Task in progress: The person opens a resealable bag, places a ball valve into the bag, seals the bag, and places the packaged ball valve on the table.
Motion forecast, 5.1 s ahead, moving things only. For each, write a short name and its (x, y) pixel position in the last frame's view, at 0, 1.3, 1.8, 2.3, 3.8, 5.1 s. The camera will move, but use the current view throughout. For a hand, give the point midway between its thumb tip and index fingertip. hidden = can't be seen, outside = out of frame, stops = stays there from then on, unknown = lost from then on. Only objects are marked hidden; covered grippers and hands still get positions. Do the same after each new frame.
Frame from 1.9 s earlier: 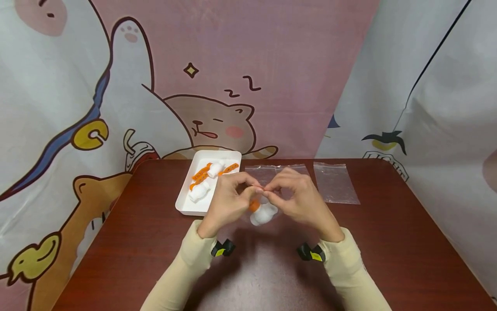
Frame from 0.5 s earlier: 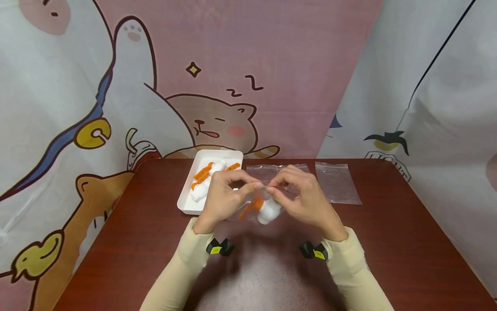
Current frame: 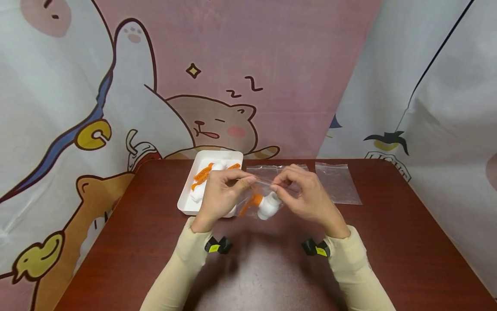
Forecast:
clear bag containing a ball valve: (262, 202) (255, 195) (259, 195) (264, 214) (250, 197) (252, 197)
left hand: (262, 180) (247, 173) (251, 175) (273, 190) (246, 172) (249, 171)
right hand: (279, 189) (284, 189) (288, 189) (275, 196) (276, 191) (266, 190)

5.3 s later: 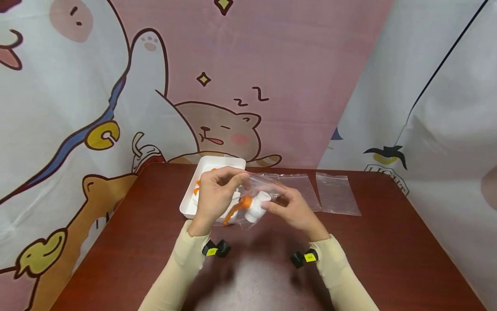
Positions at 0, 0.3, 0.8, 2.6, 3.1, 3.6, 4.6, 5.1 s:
clear bag containing a ball valve: (254, 203) (257, 204) (270, 205) hidden (399, 269) (399, 269) (387, 270) (387, 270)
left hand: (255, 176) (254, 176) (253, 182) (238, 219) stops
right hand: (264, 199) (268, 198) (287, 196) unknown

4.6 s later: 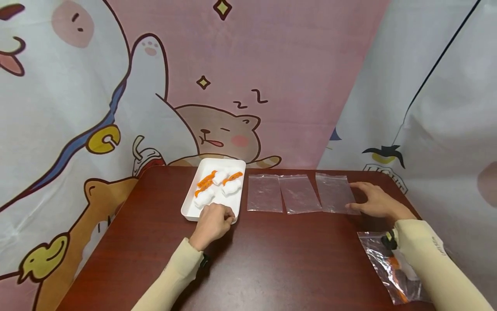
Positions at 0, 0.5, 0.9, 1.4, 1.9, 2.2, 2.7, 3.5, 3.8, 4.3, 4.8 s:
clear resealable bag: (337, 194) (334, 193) (335, 195) (339, 200) (342, 202) (342, 203) (340, 202) (338, 203) (338, 203) (340, 200) (344, 194)
right hand: (354, 197) (339, 198) (339, 203) (342, 209) (349, 200) (357, 184) (356, 188) (355, 192) (356, 190) (358, 181) (362, 172)

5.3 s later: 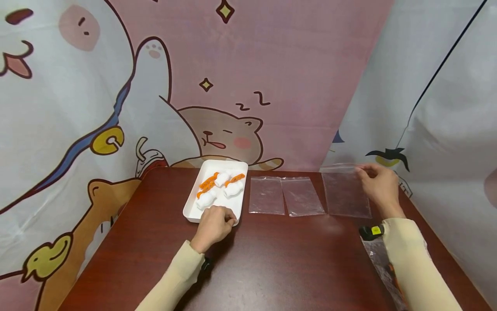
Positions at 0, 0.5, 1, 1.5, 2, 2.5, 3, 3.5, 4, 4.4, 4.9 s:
clear resealable bag: (346, 191) (336, 192) (313, 203) (286, 213) (279, 224) (278, 228) (268, 216) (263, 215) (265, 219) (265, 216) (266, 214)
left hand: (241, 222) (241, 222) (245, 214) (258, 196) (273, 206) (270, 211) (267, 210) (270, 212) (272, 216) (272, 212) (270, 210)
right hand: (365, 168) (351, 170) (327, 177) (295, 189) (280, 200) (279, 202) (285, 195) (267, 213) (271, 214) (272, 214) (273, 210)

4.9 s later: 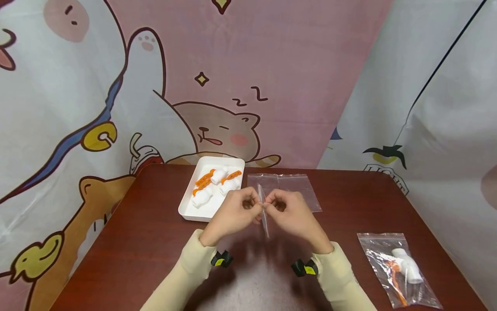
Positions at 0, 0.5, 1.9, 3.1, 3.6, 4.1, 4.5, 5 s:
clear resealable bag: (263, 213) (262, 215) (262, 215) (264, 217) (275, 213) stops
left hand: (267, 208) (265, 210) (245, 212) (249, 208) (250, 197) (222, 181) (213, 186) (213, 196)
right hand: (270, 208) (272, 210) (286, 211) (279, 206) (286, 194) (290, 191) stops

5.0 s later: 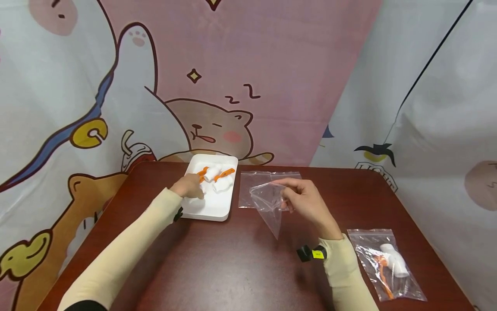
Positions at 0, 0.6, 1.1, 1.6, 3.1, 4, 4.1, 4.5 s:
clear resealable bag: (269, 206) (269, 206) (269, 207) (269, 207) (262, 220) (267, 221) stops
white ball valve with orange handle: (200, 186) (200, 182) (204, 177) (218, 172) (262, 181) (267, 198) stops
left hand: (206, 193) (203, 187) (211, 178) (226, 169) (270, 180) (276, 198) stops
right hand: (283, 188) (282, 188) (282, 188) (282, 189) (273, 194) stops

